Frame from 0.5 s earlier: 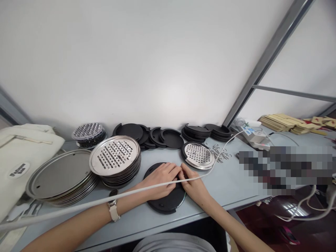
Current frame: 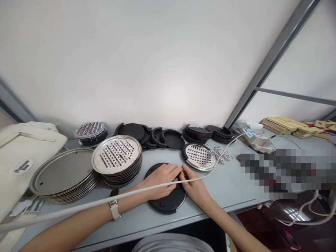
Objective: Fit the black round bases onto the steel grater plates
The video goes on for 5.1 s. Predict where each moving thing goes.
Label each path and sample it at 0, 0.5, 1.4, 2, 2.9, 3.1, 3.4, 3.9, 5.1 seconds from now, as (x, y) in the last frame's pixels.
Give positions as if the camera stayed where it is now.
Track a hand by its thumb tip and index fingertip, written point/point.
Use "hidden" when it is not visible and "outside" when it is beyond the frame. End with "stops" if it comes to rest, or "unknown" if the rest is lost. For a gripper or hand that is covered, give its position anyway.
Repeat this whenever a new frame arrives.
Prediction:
right hand: (180, 171)/(184, 177) (180, 171)/(183, 177) (180, 172)/(183, 177) (181, 171)/(184, 177) (181, 173)/(181, 179) (182, 173)/(183, 180) (182, 175)/(183, 182) (181, 172)/(180, 178) (185, 180)/(185, 186)

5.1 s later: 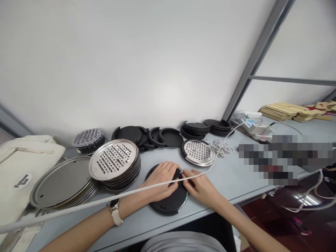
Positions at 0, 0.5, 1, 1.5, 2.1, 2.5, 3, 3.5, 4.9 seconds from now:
right hand: (184, 177)/(185, 184) (183, 174)/(183, 179) (182, 174)/(185, 181) (182, 174)/(181, 178) (182, 175)/(181, 178) (183, 175)/(182, 179) (182, 175)/(182, 179) (183, 175)/(182, 179) (184, 177)/(184, 182)

